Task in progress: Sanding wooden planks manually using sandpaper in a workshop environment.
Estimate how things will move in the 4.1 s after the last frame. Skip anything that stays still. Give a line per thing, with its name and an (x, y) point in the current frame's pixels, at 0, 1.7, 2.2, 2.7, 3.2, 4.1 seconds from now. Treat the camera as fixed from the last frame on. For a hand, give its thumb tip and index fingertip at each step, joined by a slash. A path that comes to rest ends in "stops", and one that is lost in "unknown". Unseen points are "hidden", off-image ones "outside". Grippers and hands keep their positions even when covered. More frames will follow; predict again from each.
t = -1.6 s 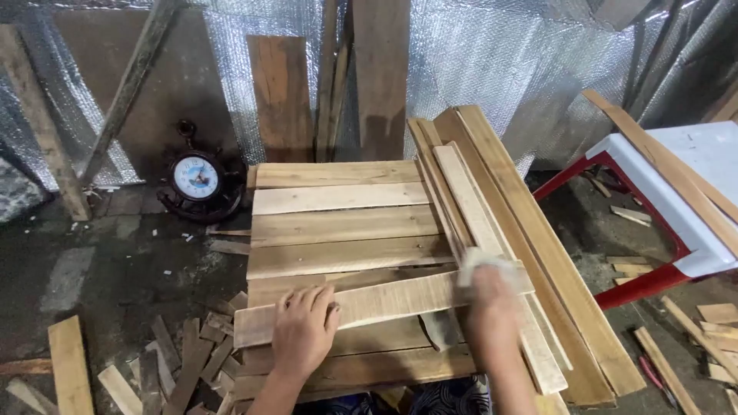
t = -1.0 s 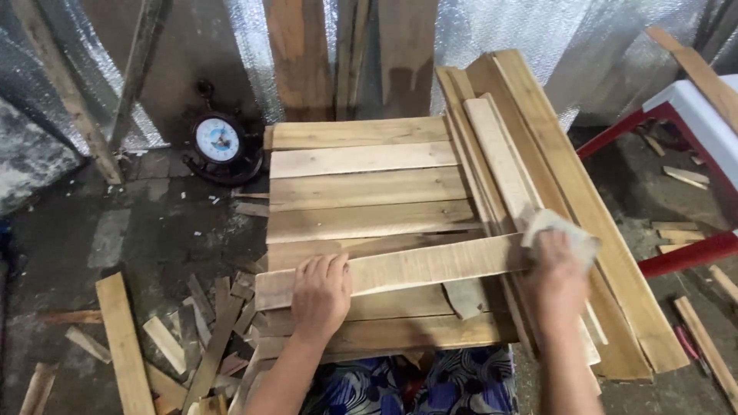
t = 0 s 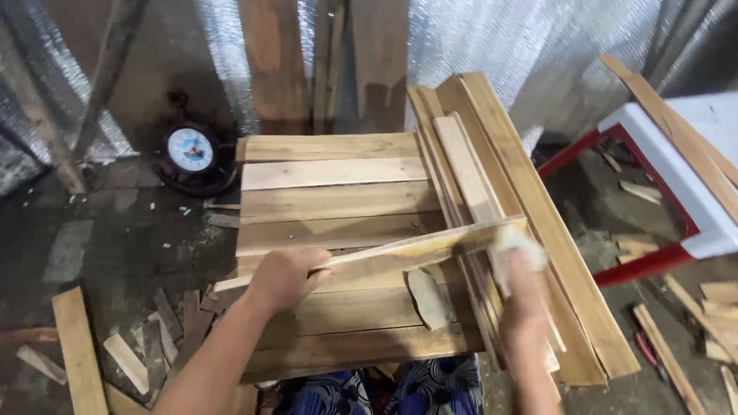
long narrow wooden plank: (375, 257) (379, 283) (380, 282) (390, 281) (379, 289) (394, 284)
square sandpaper sheet with blue print: (517, 256) (406, 288) (518, 262) (412, 270) (338, 305) (340, 298)
left hand: (329, 275)/(324, 271) (344, 315)/(323, 265) (342, 313)/(321, 264) (335, 317)/(312, 264) (311, 296)/(300, 260) (261, 295)/(251, 277)
right hand: (518, 295)/(521, 278) (400, 307)/(389, 298) (485, 273)/(504, 254) (417, 307)/(408, 281) (342, 332)/(316, 316) (360, 330)/(325, 299)

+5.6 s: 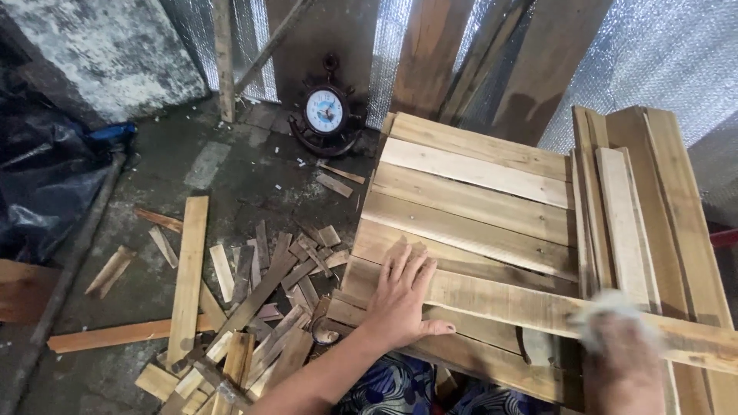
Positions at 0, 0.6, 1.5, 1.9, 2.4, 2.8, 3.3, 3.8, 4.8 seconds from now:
square sandpaper sheet with blue print: (615, 323) (545, 312) (666, 345) (492, 312) (530, 298) (631, 344) (469, 304) (502, 296) (573, 309)
left hand: (454, 331)/(434, 259) (444, 317)/(434, 258) (447, 315)/(435, 257) (445, 314)/(435, 258) (435, 307)/(433, 257) (441, 319)/(428, 258) (426, 304)/(421, 256) (425, 311)/(426, 268) (435, 325)/(428, 284)
right hand: (600, 361)/(594, 322) (520, 338)/(525, 314) (609, 343)/(622, 320) (489, 341)/(474, 308) (509, 322)/(512, 303) (591, 345)/(583, 324) (465, 340)/(447, 304) (487, 311)/(477, 308) (573, 324)/(553, 306)

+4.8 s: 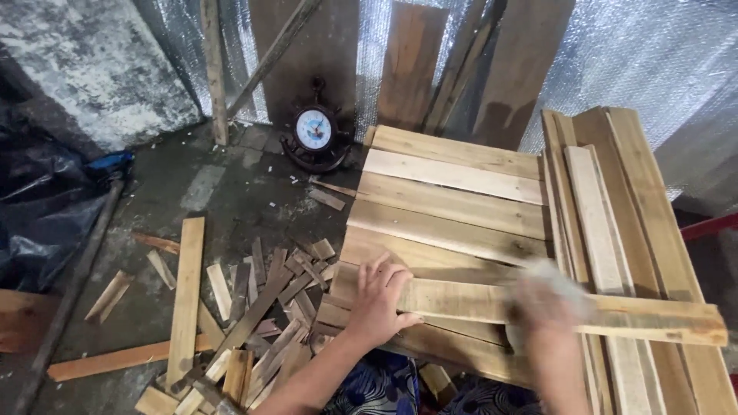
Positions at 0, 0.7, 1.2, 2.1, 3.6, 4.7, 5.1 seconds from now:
long narrow wooden plank: (525, 305) (516, 299) (545, 300) (509, 309) (502, 307) stops
square sandpaper sheet with blue print: (548, 294) (483, 295) (495, 287) (401, 254) (399, 273) (407, 270) (408, 268)
left hand: (421, 318)/(411, 279) (418, 301)/(406, 262) (472, 340)/(479, 295) (396, 283)/(414, 252) (402, 299)/(420, 266) (420, 292)/(426, 261) (416, 282)/(427, 258)
right hand: (547, 307)/(531, 293) (493, 317)/(468, 291) (494, 323)/(507, 271) (520, 343)/(534, 294) (508, 338)/(532, 292) stops

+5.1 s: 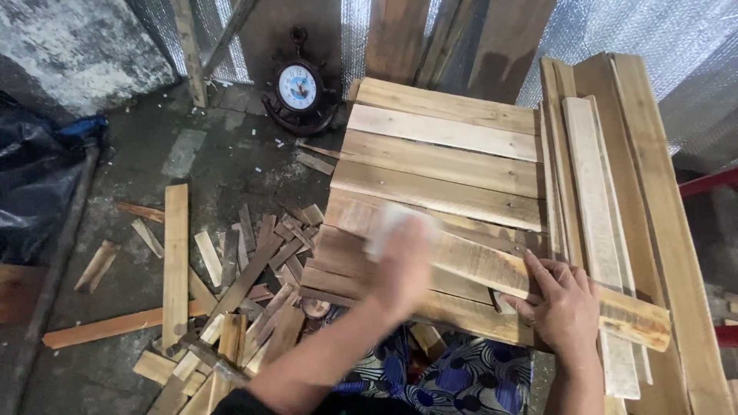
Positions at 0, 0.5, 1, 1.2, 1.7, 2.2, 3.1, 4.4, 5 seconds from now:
long narrow wooden plank: (498, 271) (496, 269) (495, 268) (495, 269) (496, 268) (506, 277) (504, 289) (503, 289) (507, 295)
square sandpaper sheet with blue print: (400, 234) (333, 229) (342, 233) (341, 232) (337, 220) (370, 235) (387, 249) (472, 274) (470, 283)
left hand: (409, 248)/(420, 222) (342, 243)/(360, 210) (352, 251)/(364, 219) (351, 245)/(364, 215) (344, 235)/(352, 201) (353, 228)/(366, 219) (401, 256)/(411, 238) (493, 301)/(503, 269) (422, 287)/(412, 227)
right hand: (503, 300)/(527, 255) (502, 300)/(525, 254) (502, 300)/(525, 253) (502, 300)/(526, 254) (503, 300)/(527, 254) (502, 308)/(538, 261) (497, 303)/(529, 286) (522, 306)/(532, 284) (466, 316)/(495, 282)

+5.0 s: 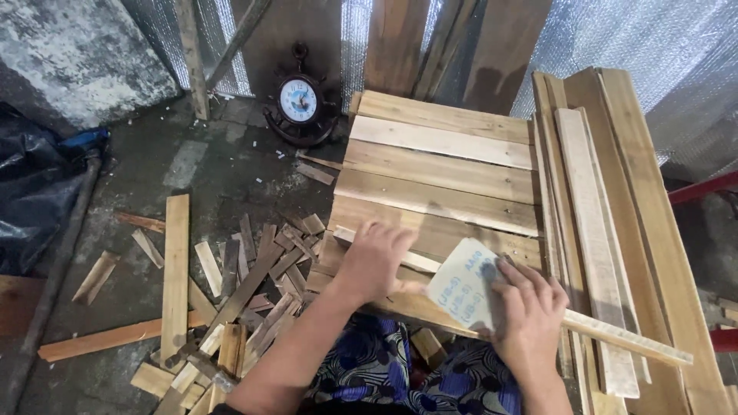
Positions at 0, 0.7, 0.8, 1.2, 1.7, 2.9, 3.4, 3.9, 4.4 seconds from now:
long narrow wooden plank: (507, 295) (501, 290) (503, 291) (509, 294) (511, 292) (494, 273) (495, 276) (514, 265) (507, 261)
square sandpaper sheet with blue print: (472, 285) (637, 341) (684, 351) (495, 300) (688, 359) (624, 301) (519, 295) (609, 308) (551, 273)
left hand: (425, 290)/(415, 231) (424, 282)/(418, 243) (423, 276)/(418, 244) (419, 272)/(408, 249) (423, 269)/(412, 246) (420, 274)/(427, 218) (416, 269)/(418, 221) (434, 254)/(410, 242) (409, 255)/(388, 239)
right hand: (468, 317)/(496, 283) (673, 341)/(652, 315) (678, 368)/(678, 326) (518, 337)/(467, 290) (664, 388)/(660, 334) (583, 316)/(595, 284) (534, 328)/(508, 278) (601, 352)/(602, 291) (581, 298)/(545, 256)

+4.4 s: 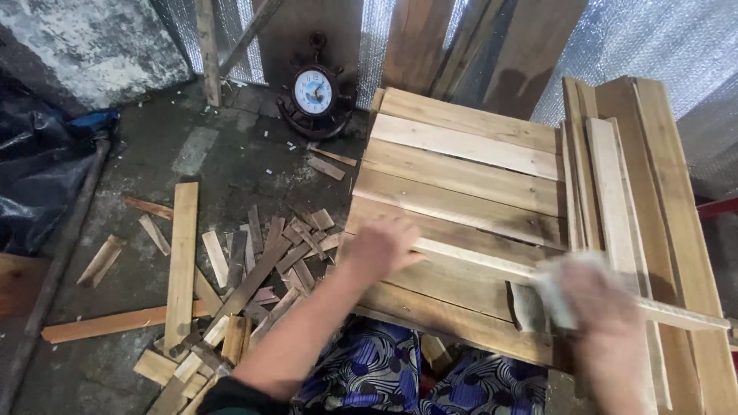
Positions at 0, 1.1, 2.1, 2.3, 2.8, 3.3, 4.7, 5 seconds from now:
long narrow wooden plank: (533, 276) (540, 274) (519, 274) (515, 271) (512, 270) (527, 272) (522, 273) (519, 272)
square sandpaper sheet with blue print: (573, 288) (400, 228) (722, 319) (649, 304) (460, 301) stops
left hand: (429, 262)/(408, 244) (382, 239)/(363, 188) (394, 249)/(383, 229) stops
right hand: (606, 317)/(572, 272) (390, 257)/(373, 215) (695, 335)/(697, 287) (652, 332)/(645, 281) (466, 317)/(461, 294) (686, 310)/(689, 298) (684, 291)/(677, 294) (658, 300)/(660, 305)

